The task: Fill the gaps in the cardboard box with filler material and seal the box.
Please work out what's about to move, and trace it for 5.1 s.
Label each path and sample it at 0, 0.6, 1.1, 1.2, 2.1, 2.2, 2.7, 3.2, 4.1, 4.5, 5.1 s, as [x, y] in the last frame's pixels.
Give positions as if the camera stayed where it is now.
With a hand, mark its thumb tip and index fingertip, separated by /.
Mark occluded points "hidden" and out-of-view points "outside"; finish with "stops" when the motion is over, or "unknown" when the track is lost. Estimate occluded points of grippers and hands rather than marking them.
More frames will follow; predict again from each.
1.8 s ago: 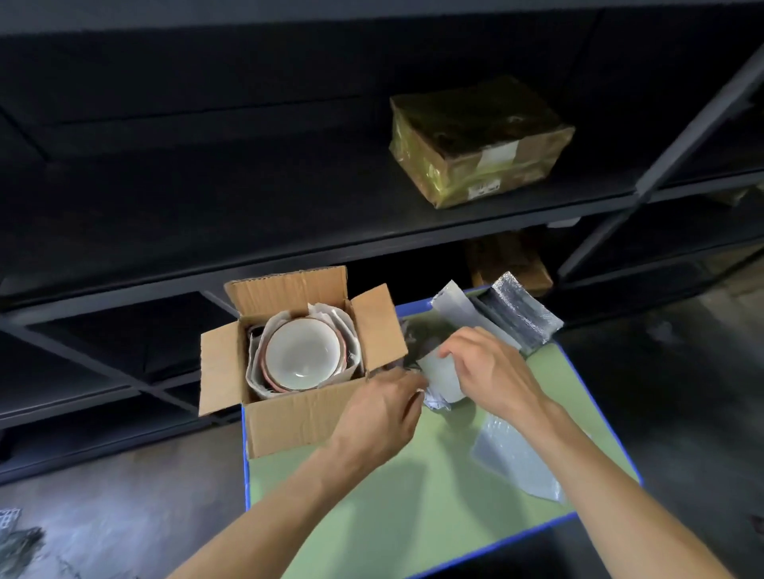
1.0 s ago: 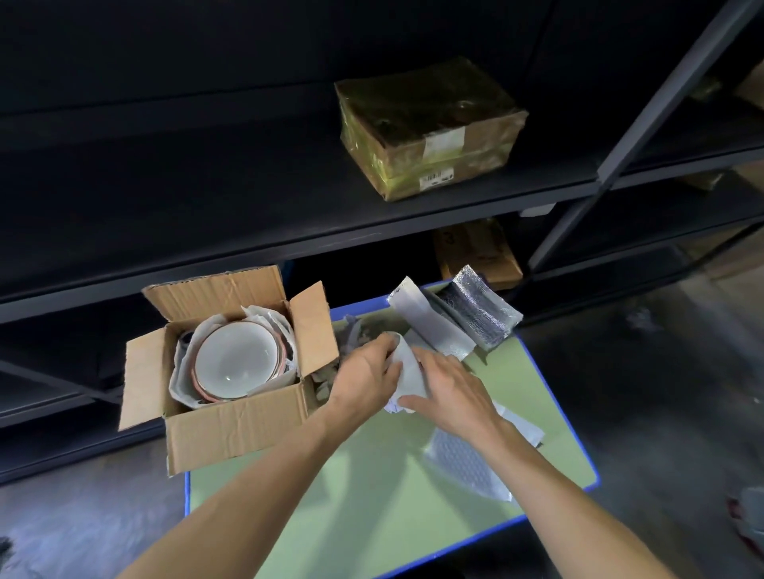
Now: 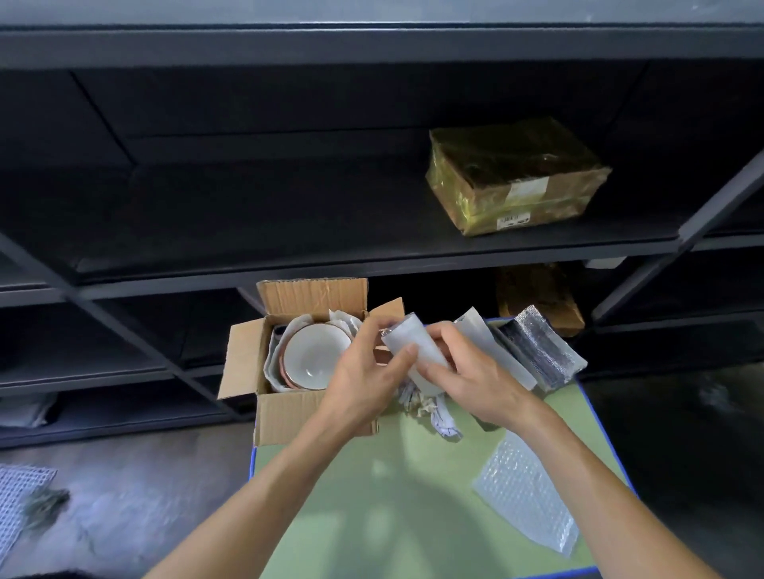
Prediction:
small silver foil foam sheet: [417, 349] [316, 329] [289, 317] [292, 322] [263, 342] [264, 344] [272, 356] [281, 359] [278, 357] [274, 357] [276, 365]
left hand: [415, 344]/[405, 323] [296, 327]/[295, 318] [244, 347]/[252, 346] [254, 367]/[258, 371] [270, 376]/[268, 383] [272, 374]/[268, 384] [266, 385]/[273, 383] [266, 386]/[271, 396] [280, 418]/[273, 416] [277, 396]/[274, 402] [280, 401]/[278, 407]
right hand: [416, 358]/[418, 342] [325, 333]/[331, 326] [303, 310]/[277, 306] [311, 314]/[279, 309] [286, 318]/[251, 336] [285, 321]/[253, 339] [290, 332]/[258, 350] [290, 336]/[261, 360] [283, 335]/[258, 352] [283, 332]/[264, 344] [275, 349]/[266, 354]

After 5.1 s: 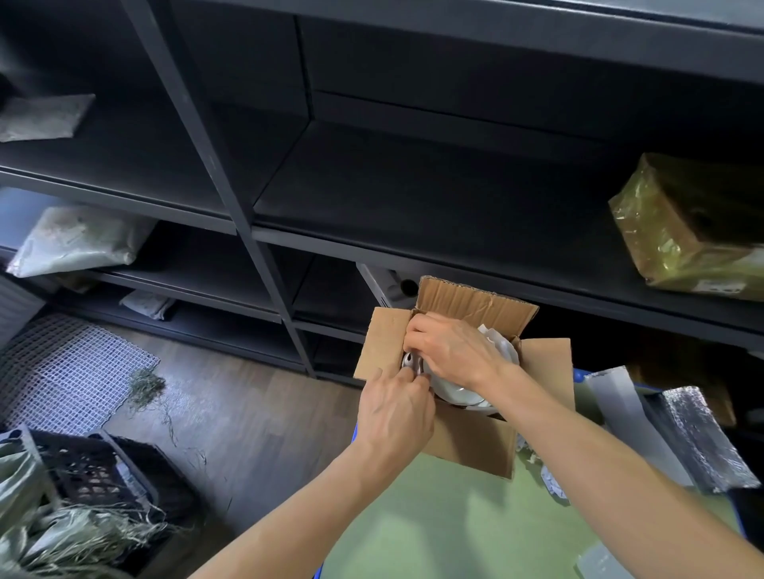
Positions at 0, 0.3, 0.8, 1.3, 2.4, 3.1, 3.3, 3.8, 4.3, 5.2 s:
small silver foil foam sheet: hidden hidden hidden hidden [628, 463] [628, 463] [632, 469] [638, 488] [684, 481] [544, 417]
left hand: [418, 405]/[416, 411] [420, 406]/[419, 407] [421, 399]/[423, 393] [419, 404]/[421, 398] [487, 411]/[488, 410] [596, 471]/[591, 449] [619, 454]/[613, 426] [622, 466]/[635, 448] [656, 479]/[677, 443] [539, 405]/[539, 379]
right hand: [420, 348]/[409, 350] [426, 358]/[406, 360] [421, 374]/[406, 373] [418, 371]/[404, 371] [528, 421]/[507, 406] [649, 517]/[635, 491] [646, 509]/[646, 482] [624, 513]/[648, 488] [678, 503]/[685, 487] [552, 410]/[564, 397]

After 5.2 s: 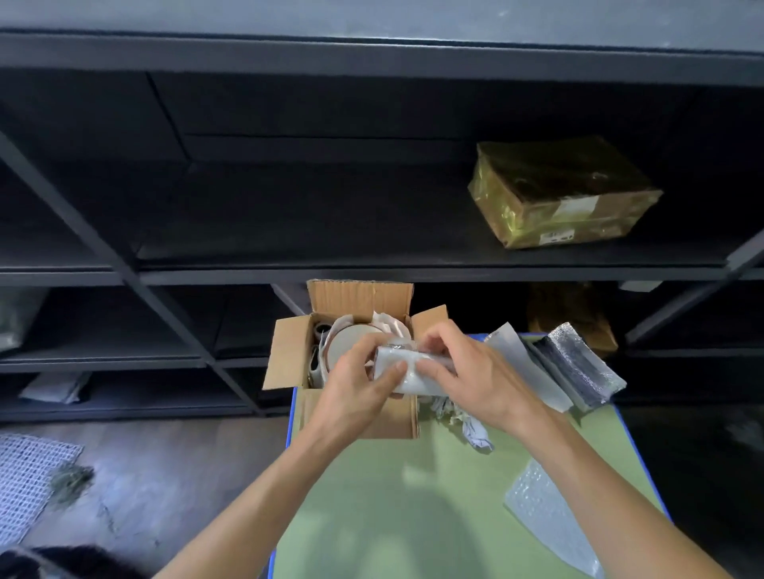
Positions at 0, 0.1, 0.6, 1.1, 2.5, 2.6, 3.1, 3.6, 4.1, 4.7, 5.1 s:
small silver foil foam sheet: [412, 369] [396, 364] [345, 359] [335, 359] [330, 375] [328, 375] [331, 372] [329, 369] [326, 341] [339, 351] [319, 363]
left hand: [406, 361]/[403, 340] [386, 355]/[384, 345] [332, 349]/[329, 348] [322, 355]/[320, 350] [327, 386]/[331, 367] [322, 384]/[329, 367] [311, 371]/[328, 358] [316, 352]/[326, 345] [312, 337]/[309, 312] [316, 358]/[332, 344] [326, 362]/[338, 357]
right hand: [418, 361]/[426, 348] [400, 361]/[403, 337] [353, 355]/[347, 334] [347, 352]/[343, 329] [344, 358]/[332, 355] [346, 368]/[327, 357] [343, 362]/[337, 359] [335, 357]/[328, 347] [334, 339]/[334, 305] [356, 349]/[338, 334] [333, 365]/[317, 356]

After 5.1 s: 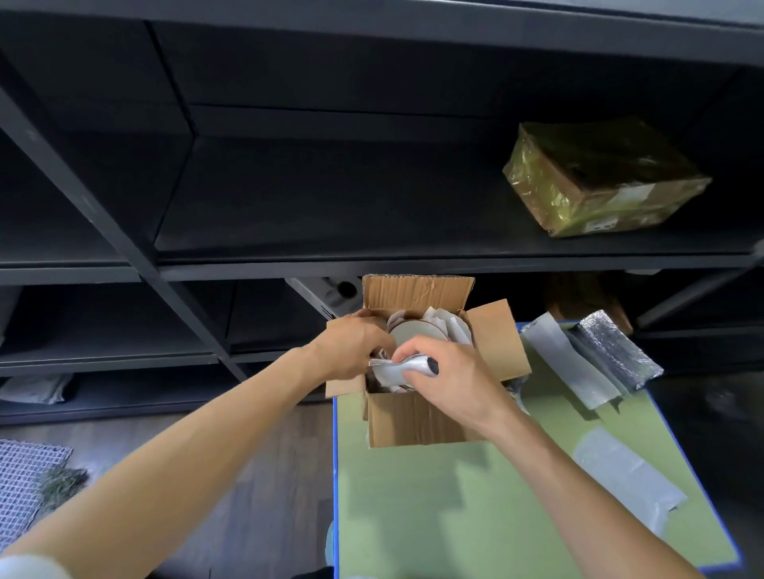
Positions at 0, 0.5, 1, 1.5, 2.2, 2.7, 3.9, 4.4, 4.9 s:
small silver foil foam sheet: [400, 370] [378, 376] [376, 381] [373, 384] [371, 381] [375, 386] [375, 387] [388, 383] [393, 383]
left hand: [386, 363]/[398, 357] [374, 357]/[386, 360] [372, 358]/[377, 357] [368, 351]/[376, 348] [363, 361]/[357, 372] [375, 364]/[363, 364] [374, 368]/[367, 367] [380, 379]/[367, 371] [382, 370]/[380, 358]
right hand: [412, 371]/[396, 363] [392, 361]/[376, 355] [387, 369]/[374, 369] [380, 371]/[374, 367] [384, 376]/[377, 366] [384, 382]/[378, 376] [393, 376]/[390, 378] [410, 374]/[405, 368] [410, 376]/[405, 372]

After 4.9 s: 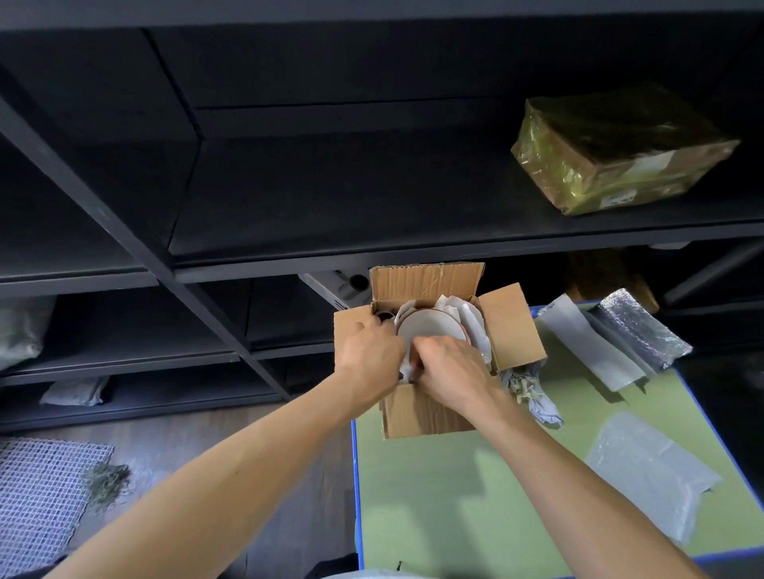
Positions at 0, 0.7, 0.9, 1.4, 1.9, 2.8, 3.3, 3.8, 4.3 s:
small silver foil foam sheet: [406, 372] [389, 376] [395, 377] [390, 375] [388, 374] [396, 378] [392, 377] stops
left hand: [394, 360]/[392, 348] [389, 357]/[389, 359] [386, 362]/[379, 371] [381, 341]/[369, 354] [388, 339]/[379, 348] [387, 357]/[386, 357] [389, 355]/[389, 346] [371, 330]/[375, 331] [422, 358]/[418, 370]
right hand: [422, 364]/[417, 360] [401, 377]/[401, 378] [412, 385]/[406, 385] [398, 379]/[403, 378] [398, 377]/[406, 392] [421, 387]/[407, 386] [412, 381]/[413, 382] [413, 378]/[407, 373] [459, 382]/[446, 375]

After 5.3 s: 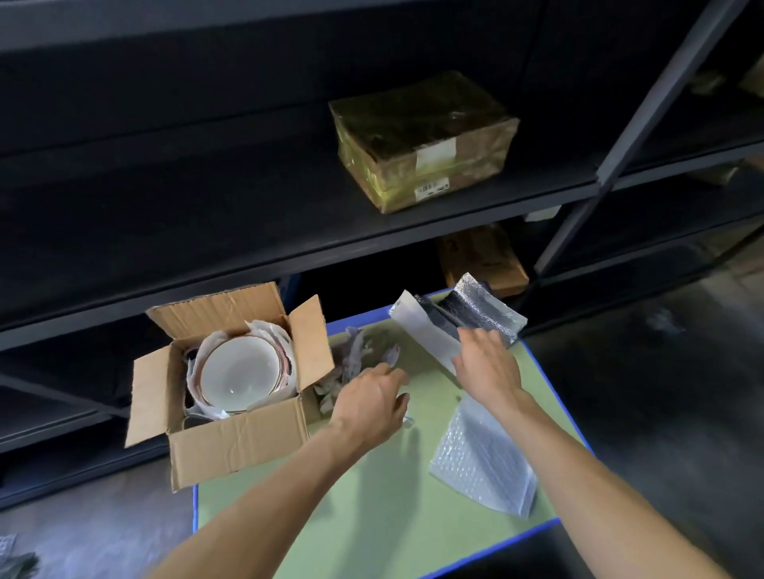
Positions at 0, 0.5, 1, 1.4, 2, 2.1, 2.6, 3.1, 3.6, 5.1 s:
long silver foil foam strip: [430, 332] [413, 340] [406, 364] [388, 363] [293, 360] [276, 359] [234, 363] [243, 382] [240, 386] [263, 330]
left hand: [406, 387]/[406, 371] [411, 351]/[396, 362] [386, 356]/[391, 361] [365, 337]/[399, 346] [297, 343]/[295, 341] [283, 336]/[279, 334] [214, 338]/[174, 293] [246, 382]/[245, 354] [232, 360]/[240, 370] [245, 340]/[265, 335]
right hand: [455, 353]/[462, 333] [461, 367]/[457, 373] [415, 358]/[431, 334] [381, 359]/[399, 344] [294, 352]/[299, 372] [269, 374]/[268, 371] [240, 376]/[240, 385] [256, 379]/[239, 395] [212, 396]/[223, 354] [262, 331]/[271, 318]

